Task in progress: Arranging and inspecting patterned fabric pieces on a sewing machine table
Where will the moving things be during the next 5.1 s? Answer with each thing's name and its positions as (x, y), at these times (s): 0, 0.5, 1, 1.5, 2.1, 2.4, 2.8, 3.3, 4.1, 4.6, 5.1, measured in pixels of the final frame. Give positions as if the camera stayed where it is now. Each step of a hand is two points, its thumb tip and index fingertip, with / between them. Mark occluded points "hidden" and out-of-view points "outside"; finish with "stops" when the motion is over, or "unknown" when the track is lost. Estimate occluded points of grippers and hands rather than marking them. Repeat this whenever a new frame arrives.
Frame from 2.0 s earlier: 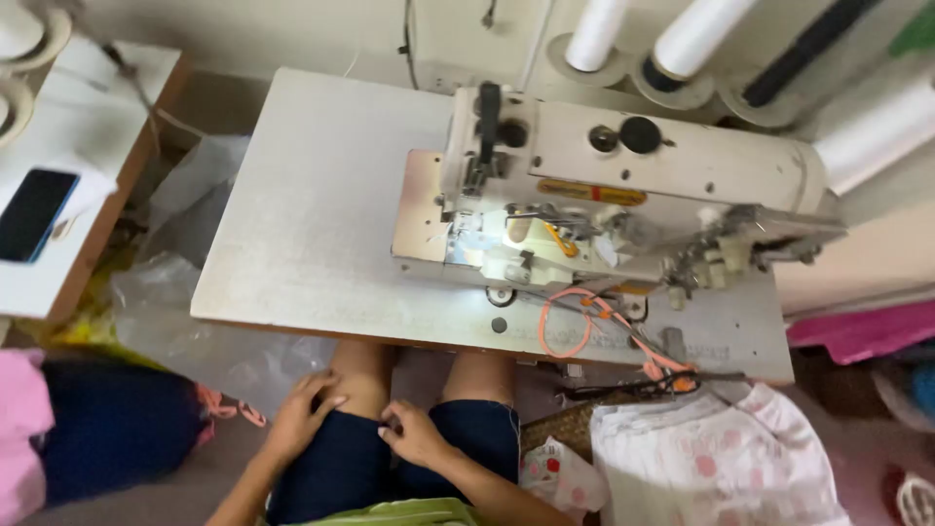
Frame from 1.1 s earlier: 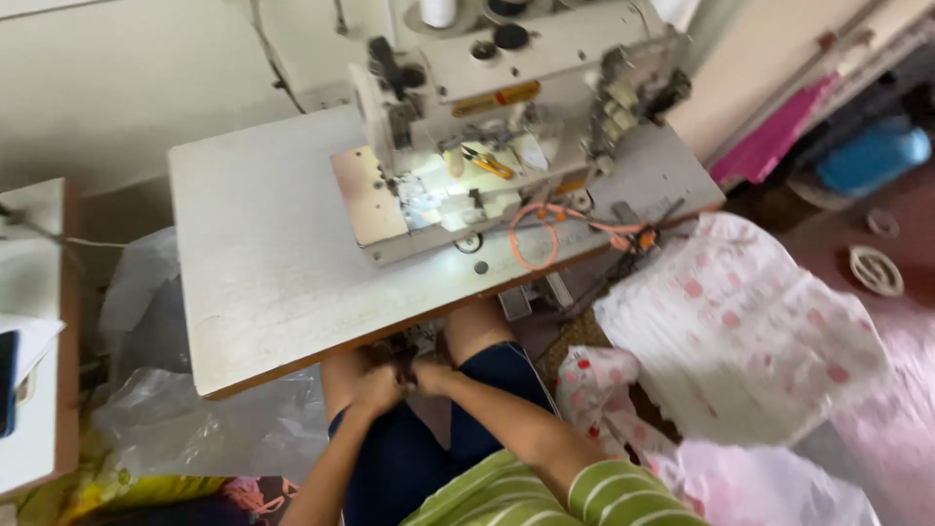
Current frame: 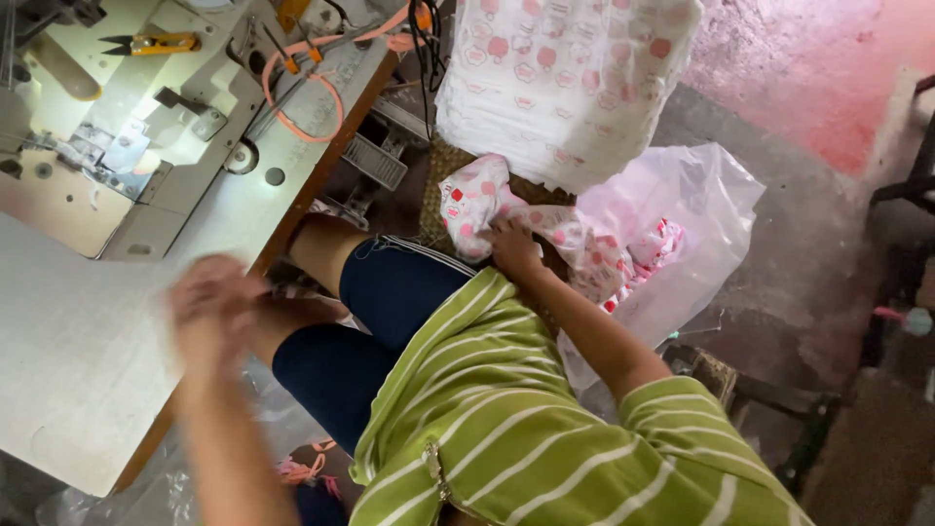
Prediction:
white fabric piece with red and pink print: (475, 205) (461, 244) (193, 316) (273, 349) (241, 357) (224, 313) (200, 319) (209, 277) (206, 269) (236, 241) (230, 240)
white fabric piece with red and pink print: (587, 256) (587, 256) (515, 189) (461, 302) (288, 228) stops
left hand: (244, 291)/(240, 264) (410, 231)/(414, 205) (59, 321)/outside (110, 509)/(104, 477) outside (4, 321)/outside (83, 300)/(83, 299) (61, 257)/(12, 237) (3, 216)/(0, 215) (60, 172)/(67, 181) (49, 157)/(35, 145)
right hand: (494, 248)/(477, 233) (441, 205)/(426, 194) (510, 193)/(513, 158) (387, 301)/(373, 274) (207, 302)/(210, 314) (233, 263)/(238, 261) (152, 306)/(158, 309) (145, 222)/(148, 237) (172, 233)/(171, 243) (193, 191)/(188, 200) (204, 193)/(199, 203)

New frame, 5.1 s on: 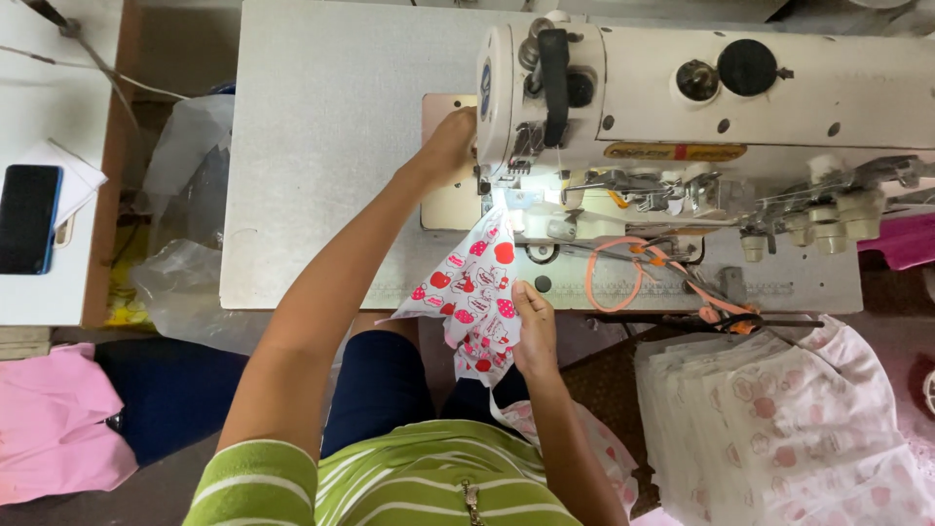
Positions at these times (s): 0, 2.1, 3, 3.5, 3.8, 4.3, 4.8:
white fabric piece with red and pink print: (476, 295) (474, 297) (464, 287) (454, 312) (464, 306) (462, 296) (447, 256)
left hand: (475, 157)/(480, 149) (324, 341)/(337, 334) (429, 198)/(416, 199) (451, 227)/(431, 229) (446, 219)/(434, 212) (454, 194)/(440, 181) (457, 131)/(439, 132)
right hand: (514, 282)/(503, 279) outside (533, 267)/(520, 269) (510, 328)/(485, 333) (508, 338)/(488, 350) (509, 327)/(498, 352) (502, 281)/(500, 305)

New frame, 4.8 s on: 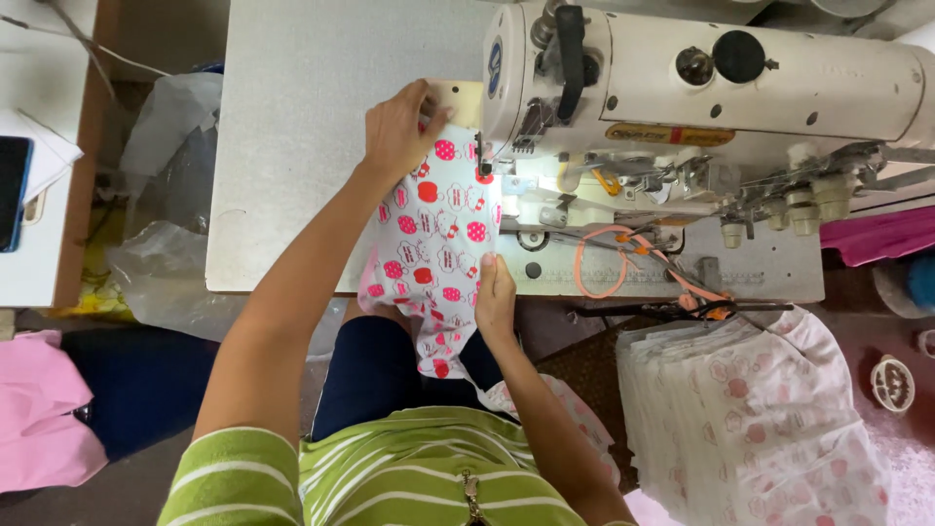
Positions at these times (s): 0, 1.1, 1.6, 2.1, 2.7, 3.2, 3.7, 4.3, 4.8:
white fabric piece with red and pink print: (435, 234) (429, 222) (423, 208) (417, 192) (424, 219) (422, 190) (418, 148) (410, 118) (401, 116)
white fabric piece with red and pink print: (577, 421) (577, 421) (577, 421) (577, 421) (577, 421) (577, 421) (577, 421) (517, 335) (481, 370)
left hand: (449, 108)/(431, 109) (352, 224)/(349, 233) (355, 165)/(351, 182) (340, 100)/(331, 128) (348, 270)/(347, 282) (344, 212)/(343, 226) (342, 139)/(340, 155) (341, 109)/(320, 110) (398, 309)/(408, 298)
right hand: (490, 258)/(488, 282) (498, 266)/(481, 286) (493, 283)/(482, 307) (493, 242)/(487, 267) (494, 264)/(482, 284) (496, 319)/(485, 342) (497, 256)/(490, 280) (538, 368)/(537, 382) (435, 478)/(450, 482)

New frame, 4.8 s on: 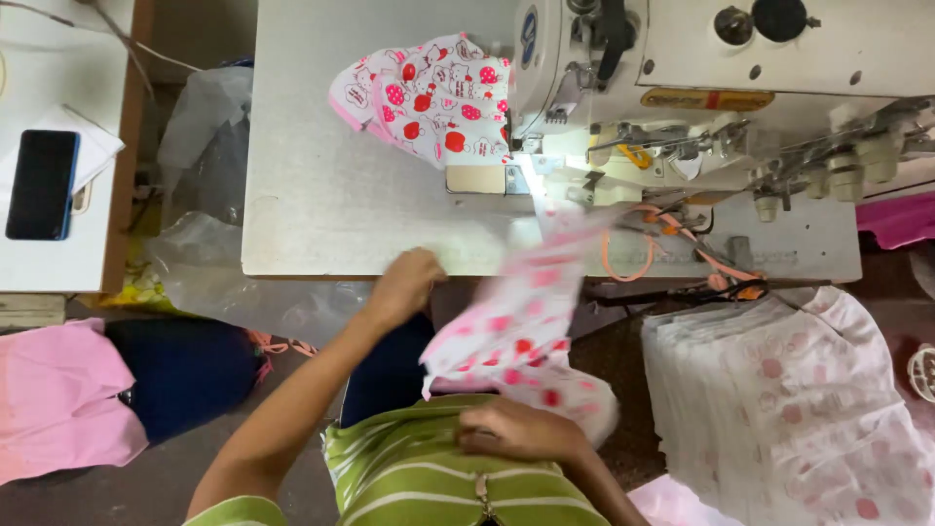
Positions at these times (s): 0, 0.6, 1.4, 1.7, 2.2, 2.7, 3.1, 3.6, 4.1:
white fabric piece with red and pink print: (519, 336) (528, 325) (522, 249) (512, 250) (520, 262) (508, 280) (505, 221) (495, 165) (492, 125)
left hand: (426, 291)/(436, 280) (467, 267)/(469, 251) (436, 182)/(434, 184) (470, 200)/(466, 196) (474, 171)/(470, 154) (477, 211)/(471, 188) (470, 164)/(467, 142) (476, 95)/(461, 82) (454, 17)/(439, 18)
right hand: (471, 447)/(485, 452) (575, 390)/(570, 390) (520, 243)/(524, 237) (538, 239)/(534, 239) (543, 252)/(530, 248) (529, 323)/(508, 323) (525, 280)/(509, 299) (517, 263)/(513, 287) (515, 263)/(508, 288)

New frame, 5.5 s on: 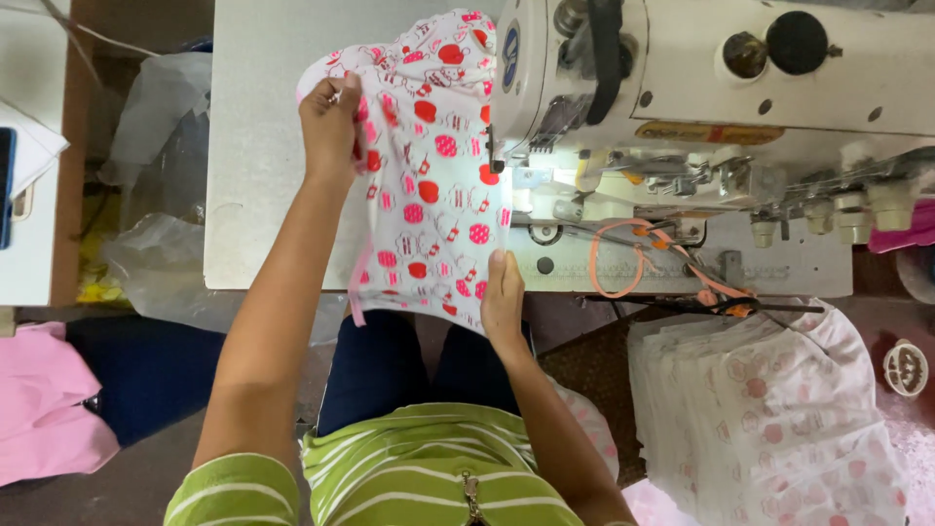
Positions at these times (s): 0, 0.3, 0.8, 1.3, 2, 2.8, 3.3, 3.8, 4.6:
white fabric piece with red and pink print: (431, 190) (441, 168) (427, 196) (420, 161) (431, 109) hidden hidden hidden hidden
white fabric piece with red and pink print: (587, 427) (587, 427) (587, 427) (587, 427) (530, 317) (566, 390) (659, 495) outside outside
translucent plastic bag of fabric pieces: (657, 506) (657, 506) (657, 506) (657, 506) (657, 506) (657, 506) outside outside outside
left hand: (352, 83)/(353, 103) (407, 261)/(376, 237) (335, 220)/(342, 232) (337, 148)/(341, 159) (410, 177)/(399, 158) (573, 429)/(573, 417) outside/(655, 511) outside (749, 486)/(710, 485)
right hand: (498, 253)/(492, 276) (502, 219)/(490, 239) (496, 352)/(490, 369) (503, 295)/(494, 324) (518, 220)/(505, 229) (571, 510)/(614, 498) outside outside outside

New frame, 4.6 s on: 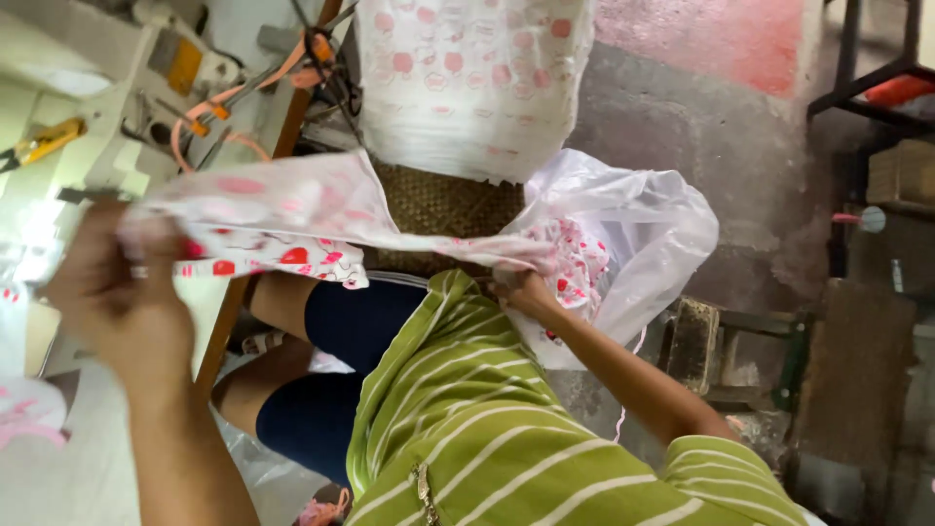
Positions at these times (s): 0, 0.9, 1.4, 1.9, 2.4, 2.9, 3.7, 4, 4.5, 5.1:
white fabric piece with red and pink print: (263, 222) outside outside outside outside outside outside outside outside outside
translucent plastic bag of fabric pieces: (614, 248) (450, 229) stops
left hand: (165, 213)/(178, 247) (236, 420)/(219, 388) (59, 408)/(147, 375) (156, 334)/(180, 346) (74, 444)/(82, 442) (52, 411)/(55, 420) outside outside (23, 379)/(8, 384) outside
right hand: (489, 289)/(494, 273) (321, 334)/(284, 309) (290, 455)/(271, 464) (224, 338)/(218, 335) (234, 387)/(238, 367) (148, 304)/(151, 288) (145, 274)/(138, 280) (100, 322)/(108, 341) (159, 343)/(184, 368) (168, 313)/(203, 323)

